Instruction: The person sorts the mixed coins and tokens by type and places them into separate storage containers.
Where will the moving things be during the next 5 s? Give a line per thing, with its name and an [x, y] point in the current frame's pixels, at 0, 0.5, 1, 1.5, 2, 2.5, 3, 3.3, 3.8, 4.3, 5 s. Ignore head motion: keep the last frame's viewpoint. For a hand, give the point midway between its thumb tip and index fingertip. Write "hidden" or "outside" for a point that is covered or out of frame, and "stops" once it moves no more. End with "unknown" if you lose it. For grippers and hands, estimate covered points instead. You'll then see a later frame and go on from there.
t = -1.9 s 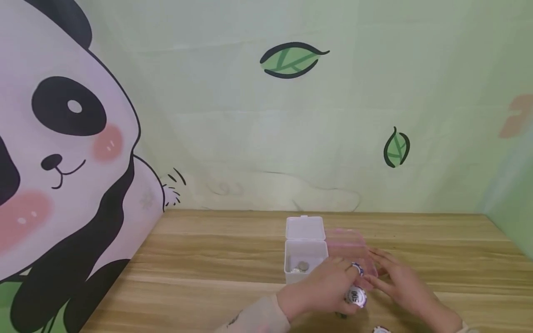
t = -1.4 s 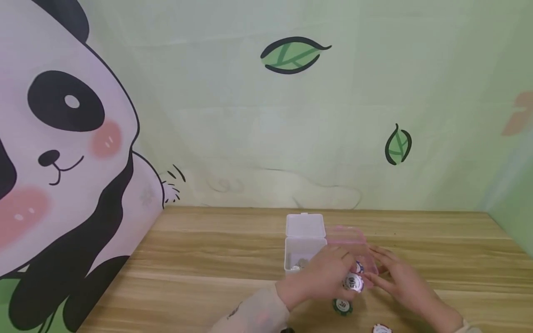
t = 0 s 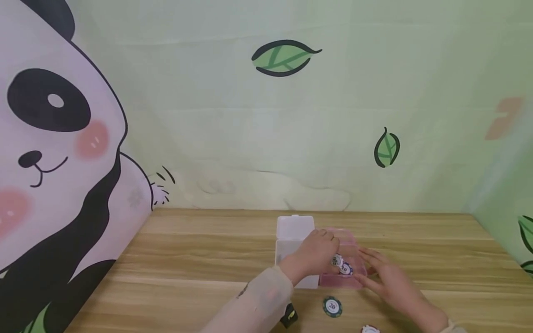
white and pink poker chip: [336, 262] [330, 269] [328, 272] hidden hidden hidden hidden [328, 272] stops
left hand: [328, 253] [325, 251] [324, 250] [329, 254] [339, 263] [339, 275] [346, 290] [350, 298] [354, 309] [354, 315] [359, 319]

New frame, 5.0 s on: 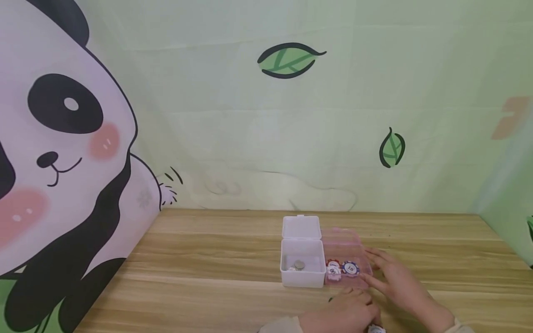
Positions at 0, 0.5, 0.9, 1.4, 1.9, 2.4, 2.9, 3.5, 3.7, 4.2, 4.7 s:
white 100 poker chip: [376, 330] [376, 330] [376, 330] [377, 330] [375, 328] [368, 318] [359, 304] [349, 286] [347, 282] [344, 267] [345, 263]
left hand: [365, 319] [363, 316] [365, 317] [364, 315] [359, 311] [357, 305] [351, 291] [340, 276] [337, 272] [333, 260] [334, 256]

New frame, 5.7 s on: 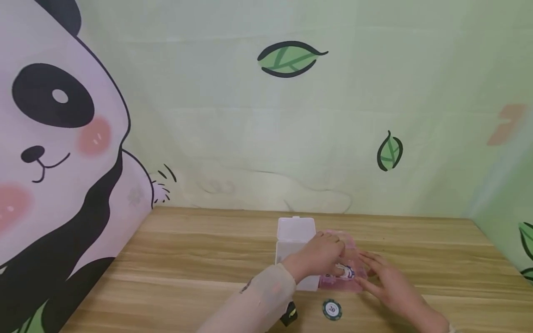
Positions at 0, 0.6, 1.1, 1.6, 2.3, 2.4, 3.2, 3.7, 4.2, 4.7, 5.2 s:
left hand: [333, 259] [332, 256] [335, 260] [330, 265] [328, 281] [327, 282] [328, 296] [326, 299] [324, 299] [324, 299] [325, 304]

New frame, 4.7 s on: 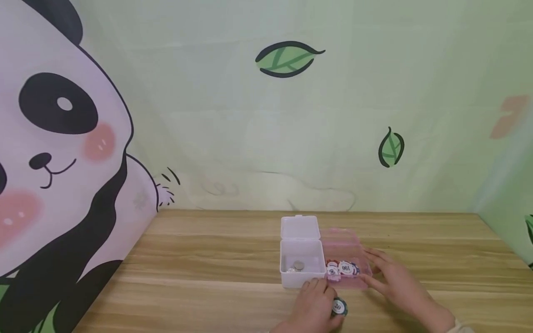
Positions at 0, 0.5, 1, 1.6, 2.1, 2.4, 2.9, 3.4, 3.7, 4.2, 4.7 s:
green 20 poker chip: [337, 306] [338, 311] [340, 312] [346, 305] [345, 292] [341, 284] [337, 267] [339, 261] [340, 261] [338, 263] hidden
left hand: [329, 298] [329, 302] [330, 302] [336, 295] [334, 282] [332, 275] [328, 260] [330, 254] stops

